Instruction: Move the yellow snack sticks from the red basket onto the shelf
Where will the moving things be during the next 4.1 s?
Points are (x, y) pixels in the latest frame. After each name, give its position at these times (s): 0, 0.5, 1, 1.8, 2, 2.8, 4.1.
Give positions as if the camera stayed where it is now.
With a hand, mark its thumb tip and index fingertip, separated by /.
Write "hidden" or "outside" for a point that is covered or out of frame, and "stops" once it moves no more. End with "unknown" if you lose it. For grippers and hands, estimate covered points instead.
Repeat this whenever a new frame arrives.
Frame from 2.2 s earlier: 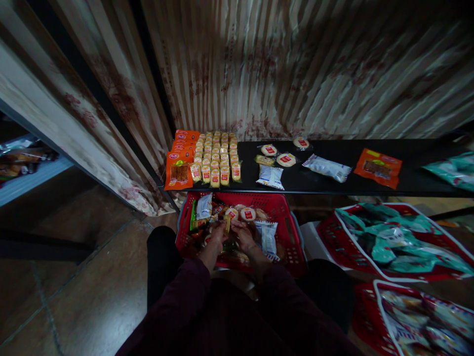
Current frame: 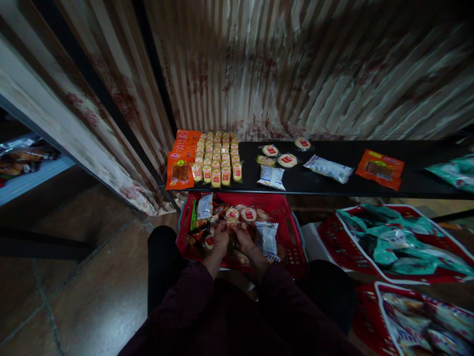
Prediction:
yellow snack stick with red label: (232, 225) (232, 220) (239, 207) (244, 178) (242, 175) (240, 173) (238, 170)
left hand: (230, 230)/(229, 224) (231, 230)/(231, 223) (233, 217)/(235, 209) (242, 186)/(242, 180) stops
right hand: (232, 225)/(230, 225) (232, 222)/(232, 219) (238, 213)/(238, 207) unknown

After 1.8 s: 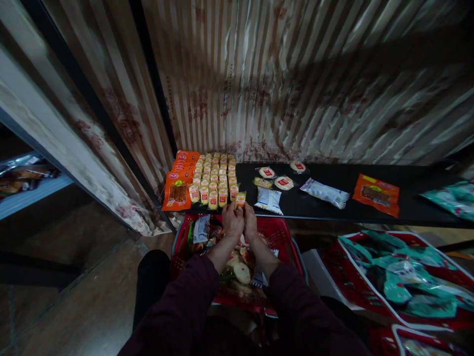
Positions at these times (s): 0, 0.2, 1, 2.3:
yellow snack stick with red label: (240, 201) (238, 198) (236, 195) (235, 193)

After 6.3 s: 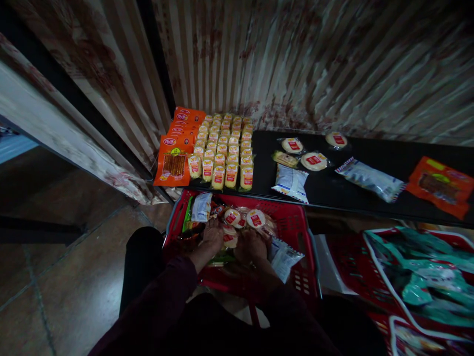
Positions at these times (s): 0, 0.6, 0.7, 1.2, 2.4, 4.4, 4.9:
yellow snack stick with red label: hidden (241, 217) (243, 216) (237, 217) (235, 224) (230, 227) (229, 227)
left hand: (223, 232)/(225, 226) (235, 221)/(238, 215) (237, 223)/(240, 213) (231, 223)/(233, 211) (230, 234)/(230, 215) unknown

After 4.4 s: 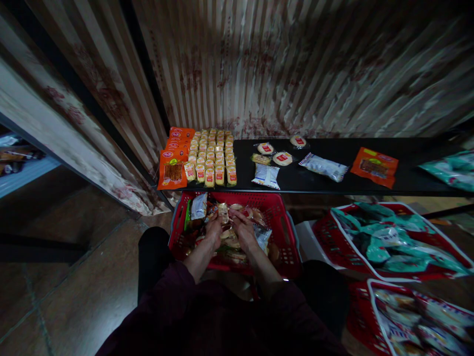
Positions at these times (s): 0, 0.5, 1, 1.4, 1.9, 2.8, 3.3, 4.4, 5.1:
yellow snack stick with red label: (223, 214) (223, 215) (224, 216) (224, 217) (230, 213) (238, 201) (234, 194) (244, 176) (249, 184)
right hand: (232, 216)/(229, 211) (232, 215)/(228, 211) (231, 216)/(227, 211) (227, 219)/(223, 214) (229, 219)/(229, 214) (238, 207)/(238, 202) (233, 199)/(232, 193) (245, 181)/(244, 177) (249, 190)/(246, 187)

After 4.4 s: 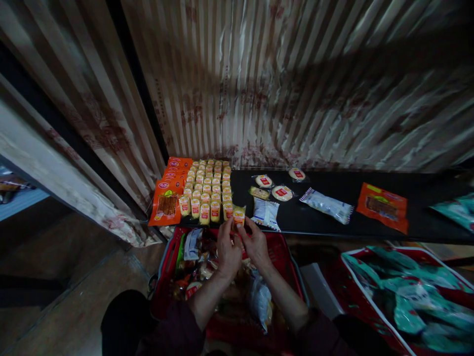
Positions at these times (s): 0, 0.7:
yellow snack stick with red label: (238, 217) (244, 226)
left hand: (234, 235)/(233, 217) (238, 243)/(242, 227)
right hand: (240, 223)/(239, 217) (244, 233)/(242, 228)

